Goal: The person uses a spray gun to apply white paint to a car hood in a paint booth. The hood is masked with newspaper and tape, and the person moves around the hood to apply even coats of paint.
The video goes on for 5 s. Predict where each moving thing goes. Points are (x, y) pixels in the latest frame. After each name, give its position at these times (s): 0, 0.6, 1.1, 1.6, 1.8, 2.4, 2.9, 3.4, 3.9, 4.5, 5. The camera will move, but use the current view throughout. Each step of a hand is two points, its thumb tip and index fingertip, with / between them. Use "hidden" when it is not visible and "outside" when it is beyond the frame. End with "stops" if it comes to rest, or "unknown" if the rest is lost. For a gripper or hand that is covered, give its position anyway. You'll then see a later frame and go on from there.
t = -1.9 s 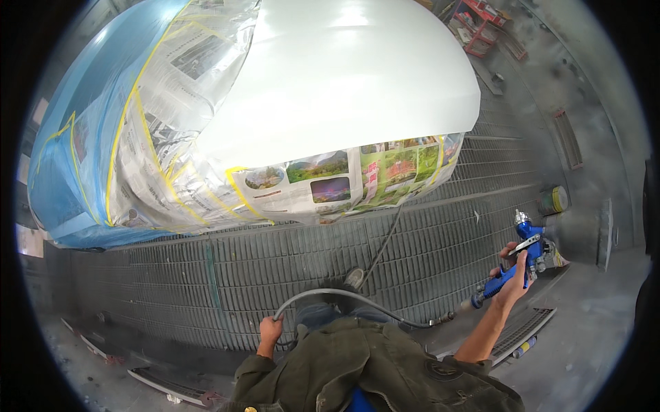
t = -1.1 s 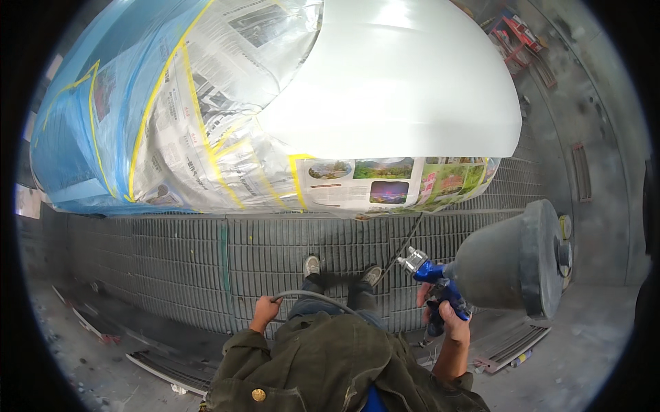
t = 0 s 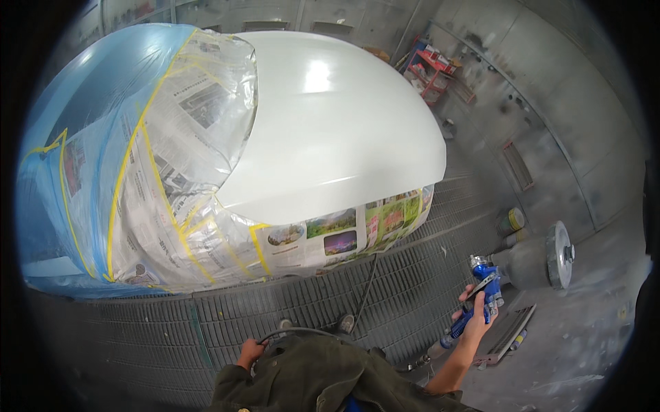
blue spray gun with gray paint cup: (489, 281) (459, 276) (455, 278) (481, 280) (493, 277) (512, 273) (494, 274) (502, 267) (506, 269) stops
gray air hose: (312, 331) (296, 336) (290, 340) (312, 333) (326, 330) (376, 319) (389, 322) (395, 312) stops
left hand: (268, 342)/(260, 348) (265, 346)/(260, 351) (265, 350)/(260, 354) (270, 344)/(263, 348) (275, 342)/(268, 346) (303, 340)/(290, 346) (309, 350)/(296, 358) (316, 336)/(303, 347) (320, 334)/(306, 340) (318, 334)/(301, 344) (319, 336)/(303, 346)
right hand: (482, 290)/(477, 285) (450, 290)/(446, 275) (449, 296)/(438, 278) (476, 293)/(468, 277) (489, 286)/(480, 274) (509, 277)/(501, 273) (498, 280)/(486, 270) (502, 270)/(491, 268) (505, 271)/(496, 270) stops

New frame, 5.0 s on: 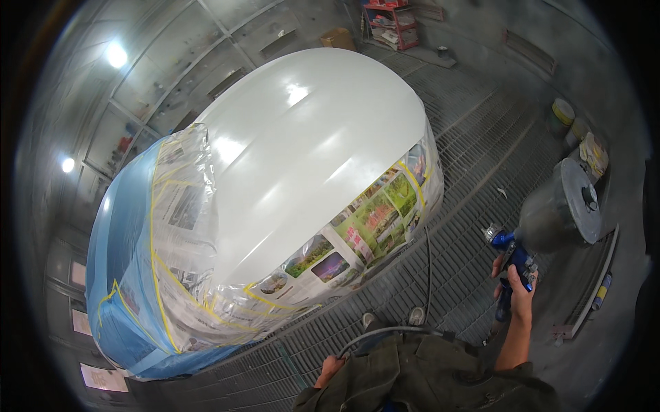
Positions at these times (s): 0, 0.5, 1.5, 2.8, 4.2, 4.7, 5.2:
blue spray gun with gray paint cup: (518, 255) (511, 254) (424, 272) (337, 251) (382, 312) (425, 293) (458, 271)
gray air hose: (389, 330) (384, 331) (337, 358) (347, 358) (330, 361) (343, 351) (356, 342)
left hand: (347, 353)/(339, 363) (349, 354)/(343, 364) (343, 373)/(341, 379) (343, 373)/(342, 378) (323, 372)/(322, 379) (327, 368)/(323, 378) (330, 366)/(327, 375)
right hand: (513, 265)/(504, 257) (506, 265)/(497, 256) (422, 288)/(418, 275) (334, 279)/(332, 258) (373, 329)/(370, 306) (423, 311)/(414, 294) (454, 283)/(445, 274)

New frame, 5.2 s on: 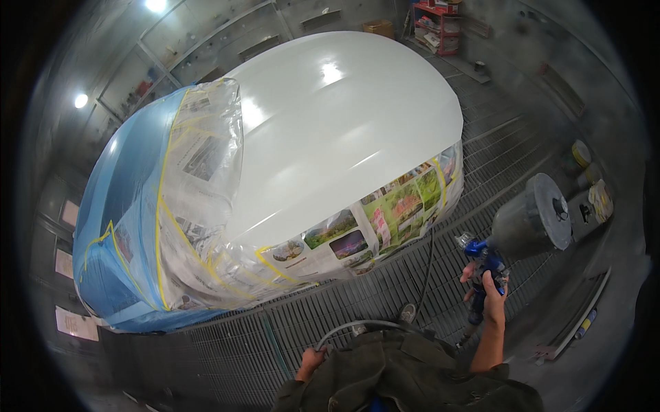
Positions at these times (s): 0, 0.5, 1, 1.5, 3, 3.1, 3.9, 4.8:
blue spray gun with gray paint cup: (491, 262) (448, 271) (467, 297) (540, 235) (526, 64) (525, 62) (480, 26) (423, 2)
gray air hose: (368, 322) (353, 332) (356, 345) (416, 312) (494, 141) (495, 138) (484, 87) (439, 50)
left hand: (326, 346)/(320, 355) (324, 354)/(318, 364) (339, 358)/(332, 360) (392, 333)/(384, 337) (492, 225)/(489, 233) (497, 221)/(494, 229) (509, 154)/(510, 161) (472, 95)/(474, 101)
right hand: (488, 271)/(477, 263) (446, 284)/(437, 275) (465, 312)/(459, 293) (548, 244)/(533, 237) (531, 64)/(522, 70) (529, 61)/(521, 68) (484, 25)/(478, 32) (427, 1)/(423, 7)

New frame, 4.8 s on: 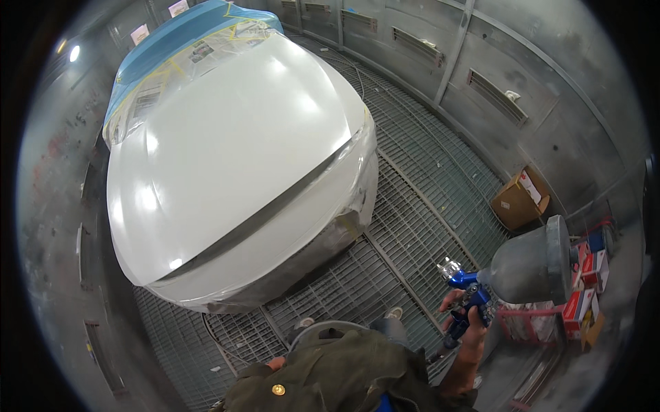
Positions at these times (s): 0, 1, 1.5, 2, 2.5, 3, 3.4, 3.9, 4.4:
blue spray gun with gray paint cup: (476, 293) (511, 119) (471, 74) (462, 47) (431, 35) (395, 17) (361, 26) (367, 73) (366, 81)
gray air hose: (330, 322) (434, 193) (433, 163) (442, 117) (427, 99) (403, 75) (410, 75) (425, 93) (425, 98)
left hand: (292, 364)/(287, 365) (395, 271)/(389, 276) (418, 249)/(411, 259) (442, 199)/(439, 205) (441, 166)/(442, 171) (424, 130)/(426, 139) (445, 111)/(452, 116) (457, 106)/(461, 104) (464, 112)/(467, 109)
right hand: (477, 309)/(458, 293) (517, 121)/(501, 128) (478, 74)/(465, 83) (467, 48)/(457, 53) (436, 34)/(427, 41) (399, 18)/(393, 22) (367, 28)/(365, 32) (376, 73)/(376, 78) (376, 79)/(372, 85)

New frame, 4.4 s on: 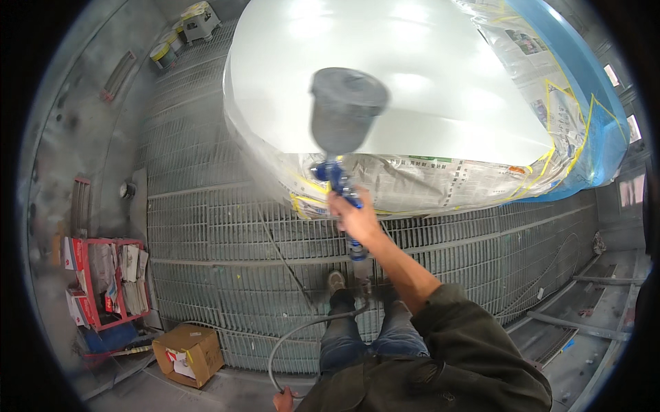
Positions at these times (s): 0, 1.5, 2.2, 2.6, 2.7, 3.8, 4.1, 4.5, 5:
blue spray gun with gray paint cup: (336, 176) (561, 187) (461, 160) (328, 144) (296, 139) (484, 148) (542, 162) (577, 155) (562, 133)
gray air hose: (305, 325) (468, 275) (356, 301) (286, 308) (278, 307) (388, 289) (458, 278) (516, 257) (509, 259)
left hand: (286, 386)/(288, 395) (371, 319)/(369, 325) (290, 344)/(296, 354) (265, 363)/(270, 371) (266, 363)/(270, 370) (294, 324)/(288, 328) (350, 310)/(343, 318) (420, 297)/(410, 306) (408, 297)/(402, 307)
right hand: (328, 197)/(330, 190) (554, 195)/(552, 200) (453, 179)/(453, 183) (323, 169)/(333, 144) (294, 161)/(305, 133) (476, 162)/(475, 161) (537, 173)/(536, 179) (573, 165)/(569, 169) (562, 144)/(561, 148)

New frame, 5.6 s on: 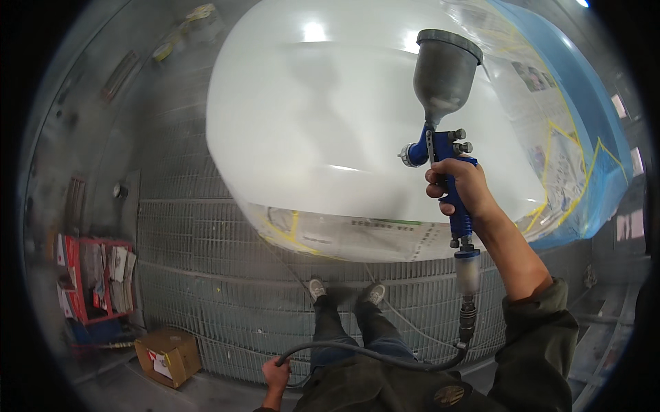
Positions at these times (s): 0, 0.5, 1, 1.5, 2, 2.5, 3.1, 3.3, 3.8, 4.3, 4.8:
blue spray gun with gray paint cup: (438, 145) (287, 98) (442, 120) (542, 165) (573, 174) (554, 159) (449, 101) (388, 78) (356, 64) (485, 98) (546, 122)
gray air hose: (366, 351) (309, 338) (380, 340) (456, 334) (490, 316) (464, 311) (388, 318) (357, 314) (338, 297) (433, 288) (491, 269)
left hand: (288, 357)/(288, 365) (268, 365)/(272, 375) (298, 356)/(297, 365) (343, 353)/(339, 359) (379, 352)/(370, 358) (340, 346)/(338, 355) (274, 352)/(278, 358) (262, 352)/(268, 359) (253, 348)/(257, 357) (309, 330)/(309, 339) (368, 321)/(362, 338)
right hand: (437, 164)/(436, 172) (287, 117)/(290, 121) (442, 138)/(444, 146) (541, 179)/(541, 186) (570, 186)/(570, 191) (551, 170)/(552, 175) (447, 118)/(447, 122) (389, 94)/(390, 101) (359, 81)/(360, 85) (487, 113)/(488, 117) (545, 133)/(545, 136)

